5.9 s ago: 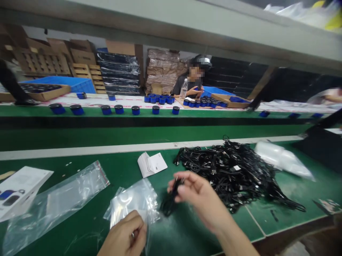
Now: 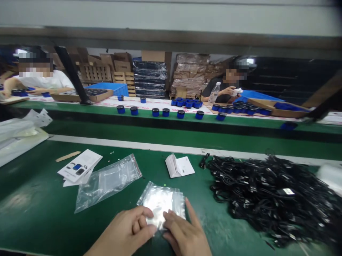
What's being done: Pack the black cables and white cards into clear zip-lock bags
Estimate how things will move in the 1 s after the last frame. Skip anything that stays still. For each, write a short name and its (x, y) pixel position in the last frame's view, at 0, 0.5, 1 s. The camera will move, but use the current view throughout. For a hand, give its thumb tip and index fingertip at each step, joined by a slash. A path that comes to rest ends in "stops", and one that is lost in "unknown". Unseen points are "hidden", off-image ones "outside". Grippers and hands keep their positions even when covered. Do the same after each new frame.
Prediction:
clear zip-lock bag: (162, 208) (160, 209) (154, 211)
left hand: (157, 222)/(154, 220) (164, 231)/(164, 213) (154, 202)/(150, 209)
right hand: (169, 227)/(164, 223) (169, 231)/(161, 234) (172, 248)/(164, 234)

